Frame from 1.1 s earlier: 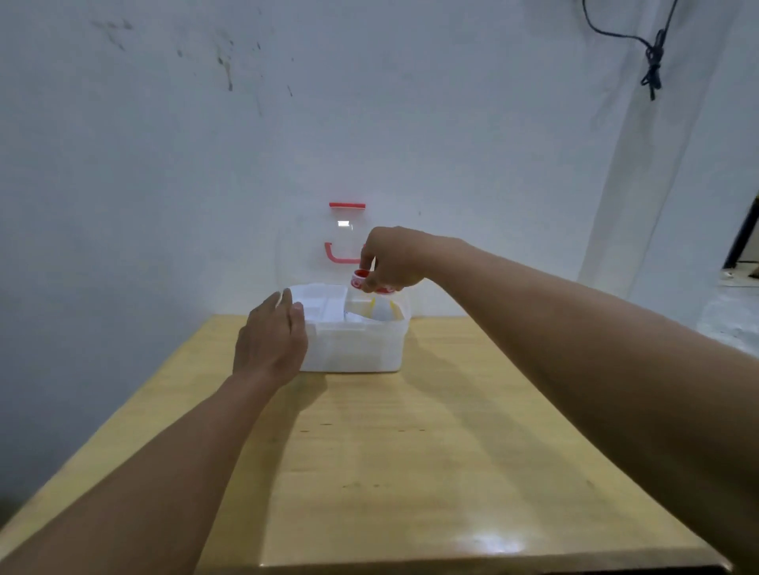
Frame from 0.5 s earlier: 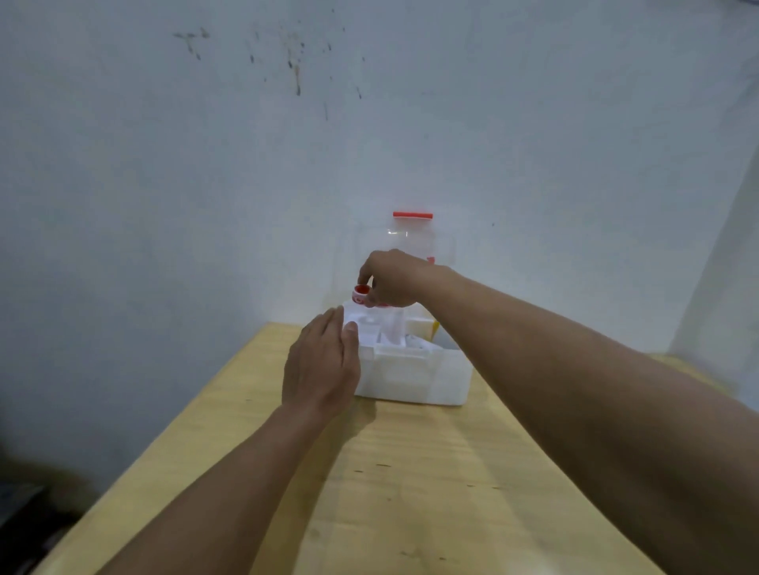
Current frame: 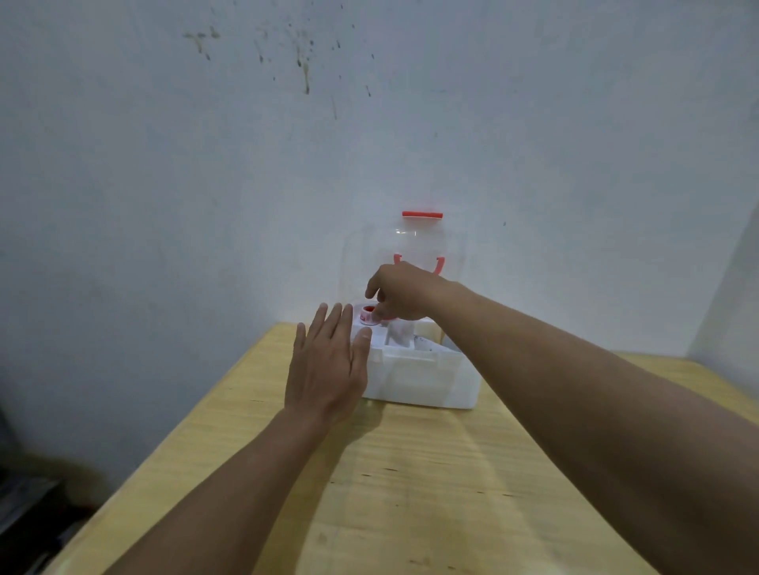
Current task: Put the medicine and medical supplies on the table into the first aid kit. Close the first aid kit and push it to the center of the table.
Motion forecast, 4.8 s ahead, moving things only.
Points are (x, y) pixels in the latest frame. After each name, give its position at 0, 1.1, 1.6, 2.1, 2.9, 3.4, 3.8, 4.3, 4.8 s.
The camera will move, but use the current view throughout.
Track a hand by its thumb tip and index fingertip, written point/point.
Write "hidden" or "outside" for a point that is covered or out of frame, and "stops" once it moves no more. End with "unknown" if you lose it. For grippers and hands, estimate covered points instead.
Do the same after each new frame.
white first aid kit with clear lid and red latch: (414, 358) (414, 358) (414, 358) (413, 342) (415, 353) (414, 354) (414, 354) (412, 353) (450, 347)
left hand: (361, 327)/(348, 302) (364, 331)/(351, 305) (373, 294)/(366, 275) (392, 227)/(378, 203) (373, 296)/(368, 334) (385, 307)/(381, 309) (400, 366)/(381, 306) (388, 368)/(363, 303) (426, 362)/(406, 300)
right hand: (366, 315)/(369, 292) (385, 304)/(373, 301) (418, 246)/(417, 255) (465, 228)/(476, 211) (451, 328)/(462, 302) (434, 330)/(462, 303) (424, 377)/(462, 306) (441, 381)/(472, 307) (487, 372)/(511, 303)

